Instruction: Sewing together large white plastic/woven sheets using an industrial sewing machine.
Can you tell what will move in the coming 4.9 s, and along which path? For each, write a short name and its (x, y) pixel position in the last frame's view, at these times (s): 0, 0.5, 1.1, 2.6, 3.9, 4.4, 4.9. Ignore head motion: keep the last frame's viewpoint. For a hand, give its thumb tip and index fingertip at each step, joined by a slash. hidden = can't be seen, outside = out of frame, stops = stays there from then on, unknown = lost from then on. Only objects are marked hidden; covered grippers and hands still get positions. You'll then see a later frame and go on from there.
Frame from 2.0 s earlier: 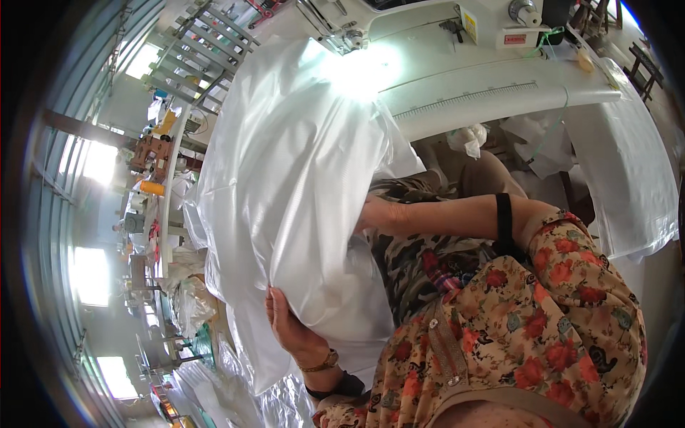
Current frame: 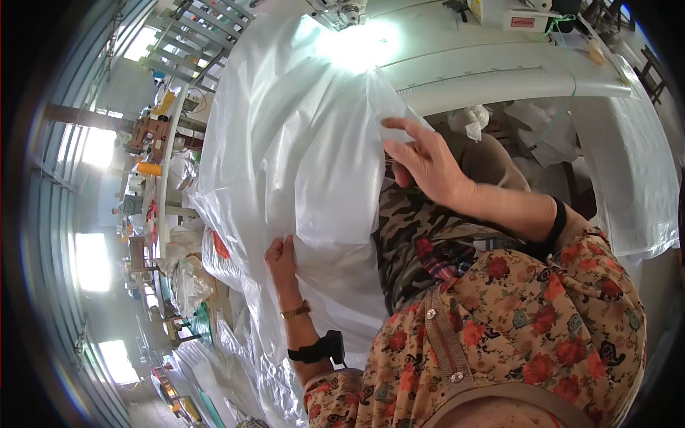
large white plastic sheet: (294, 193) (294, 192) (296, 194) (290, 196) (281, 195) (296, 201) (305, 199)
left hand: (288, 237)/(294, 244) (284, 226)/(281, 231) (340, 192)/(345, 195) (378, 178)/(380, 165) (361, 136)/(355, 144) (393, 155)/(386, 166) (410, 148)/(405, 157)
right hand: (387, 149)/(384, 146) (391, 283)/(385, 269) (398, 158)/(396, 167) (414, 137)/(419, 133) (355, 156)/(351, 147) (380, 82)/(399, 84) (379, 58)/(376, 59)

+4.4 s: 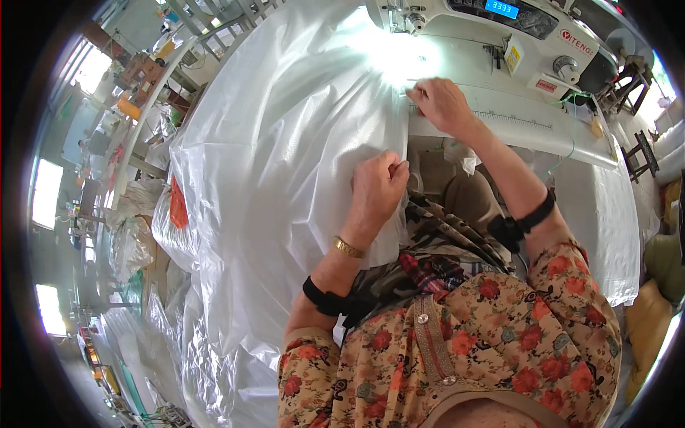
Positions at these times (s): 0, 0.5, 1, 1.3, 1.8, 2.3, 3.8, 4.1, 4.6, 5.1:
large white plastic sheet: (289, 182) (296, 184) (284, 173) (279, 150) (281, 134) (282, 167) (291, 157) (292, 160) (286, 156) (288, 148)
left hand: (405, 163)/(394, 172) (424, 161)/(415, 167) (423, 168)/(415, 171) (406, 163)/(401, 165) (396, 123)/(389, 124) (416, 102)/(412, 108) (397, 201)/(397, 194) (386, 197)/(383, 193) (378, 224)/(381, 220) (383, 228)/(384, 227)
right hand: (408, 94)/(422, 102) (409, 73)/(405, 74) (415, 116)/(411, 115) (402, 112)/(399, 111) (384, 86)/(383, 89) (408, 76)/(413, 73) (404, 96)/(412, 105) (408, 96)/(413, 98) (408, 97)/(413, 94) (412, 114)/(407, 113)

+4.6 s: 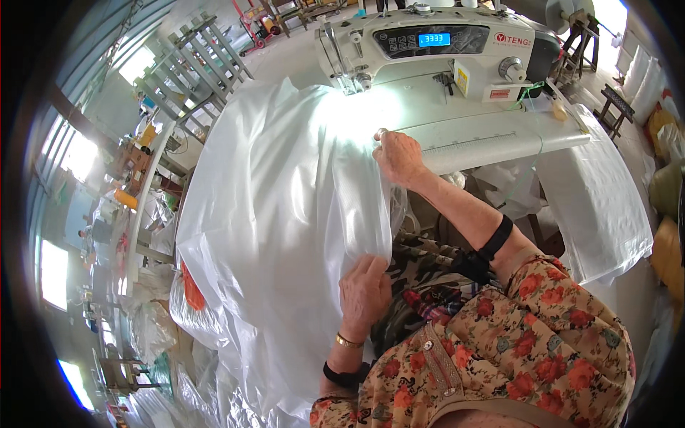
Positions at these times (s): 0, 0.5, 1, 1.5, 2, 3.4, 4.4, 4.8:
large white plastic sheet: (284, 230) (284, 223) (276, 213) (276, 221) (276, 218) (297, 213) (282, 233) (253, 253)
left hand: (378, 273)/(379, 269) (384, 274)/(384, 273) (356, 251)/(355, 252) (365, 231)/(364, 231) (366, 211)/(363, 212) (249, 187)/(240, 186) (420, 295)/(420, 278) (345, 339)/(326, 332)
right hand: (378, 149)/(383, 145) (386, 165)/(382, 165) (365, 157)/(359, 151) (364, 140)/(366, 142) (369, 139)/(372, 137) (371, 143)/(361, 138) (354, 251)/(345, 249) (278, 227)/(276, 230)

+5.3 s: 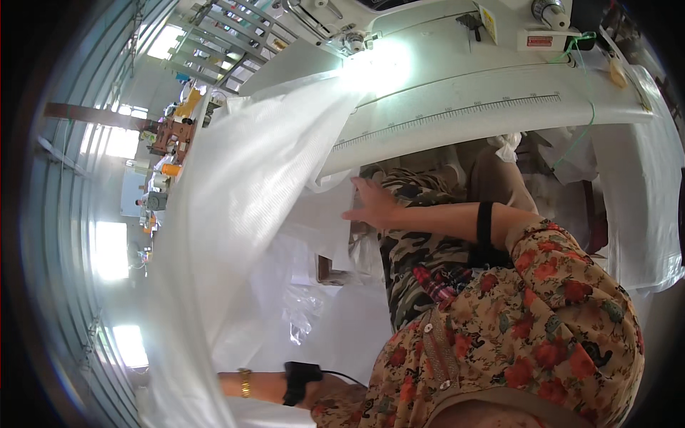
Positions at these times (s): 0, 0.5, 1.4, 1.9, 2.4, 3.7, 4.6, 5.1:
large white plastic sheet: (230, 235) (209, 225) (324, 214) (335, 223) (340, 225) (331, 232) (328, 234) (324, 236)
left hand: (268, 357)/(257, 351) (145, 367)/(140, 363) (319, 261)/(323, 257) (368, 246)/(345, 239) (357, 258)/(343, 249) (312, 271)/(313, 270) (339, 218)/(340, 229) (361, 215)/(362, 222)
right hand: (348, 216)/(355, 187) (349, 178)/(351, 162) (410, 231)/(413, 239) (461, 193)/(472, 188) (423, 225)/(417, 222) (363, 279)/(367, 271) (402, 205)/(403, 202) (398, 255)/(399, 265)

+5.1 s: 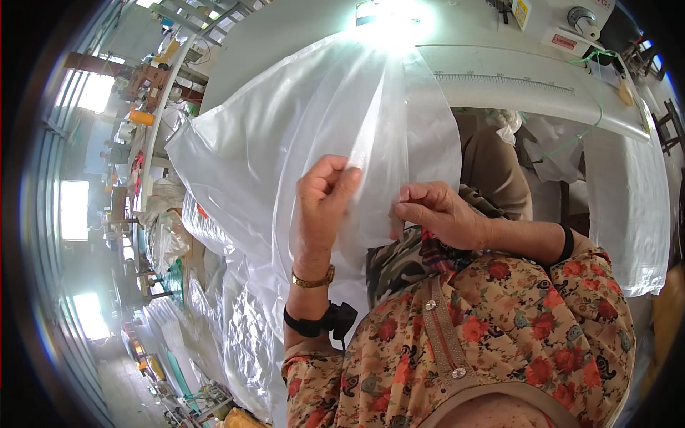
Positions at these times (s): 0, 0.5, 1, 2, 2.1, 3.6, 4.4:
large white plastic sheet: (310, 187) (319, 176) (314, 177) (330, 167) (332, 162) (318, 151) (310, 167)
left hand: (356, 167)/(355, 177) (368, 175)/(376, 180) (365, 164)/(364, 180) (308, 127)/(315, 129) (307, 119)/(313, 120) (395, 166)/(391, 166) (413, 173)/(406, 177)
right hand: (398, 215)/(397, 228) (369, 248)/(372, 242) (372, 252)/(384, 243) (383, 67)/(404, 43) (379, 64)/(405, 43) (421, 153)/(427, 139) (413, 207)/(421, 202)

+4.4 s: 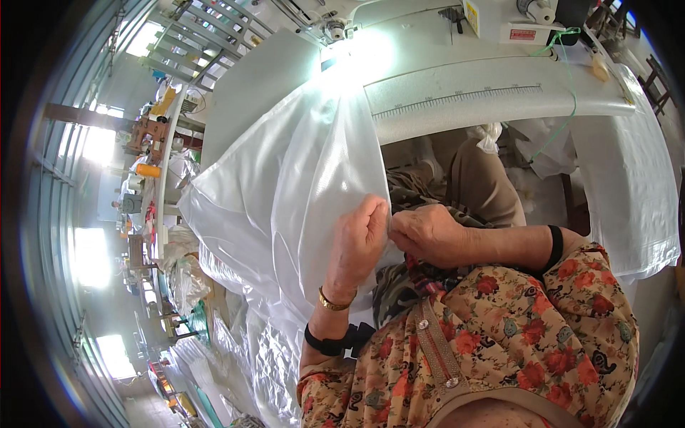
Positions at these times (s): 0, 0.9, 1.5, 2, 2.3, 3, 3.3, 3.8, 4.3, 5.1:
large white plastic sheet: (294, 214) (300, 198) (283, 194) (281, 194) (280, 190) (283, 199) (283, 199) (285, 205) stops
left hand: (386, 206)/(380, 211) (288, 144)/(276, 142) (345, 83)/(344, 91) (355, 76)/(344, 82) (354, 84)/(353, 90) (340, 86)/(343, 84) (348, 82)/(351, 79) (354, 82)/(354, 78) (363, 85)/(355, 74) (348, 83)/(351, 77)
right hand: (393, 237)/(400, 231) (380, 164)/(376, 155) (376, 161)/(369, 155) (376, 160)/(371, 152) (376, 159)/(372, 154) (363, 81)/(356, 70) (357, 62)/(352, 60) (356, 64)/(355, 64) (358, 72)/(357, 67) (367, 74)/(361, 72)

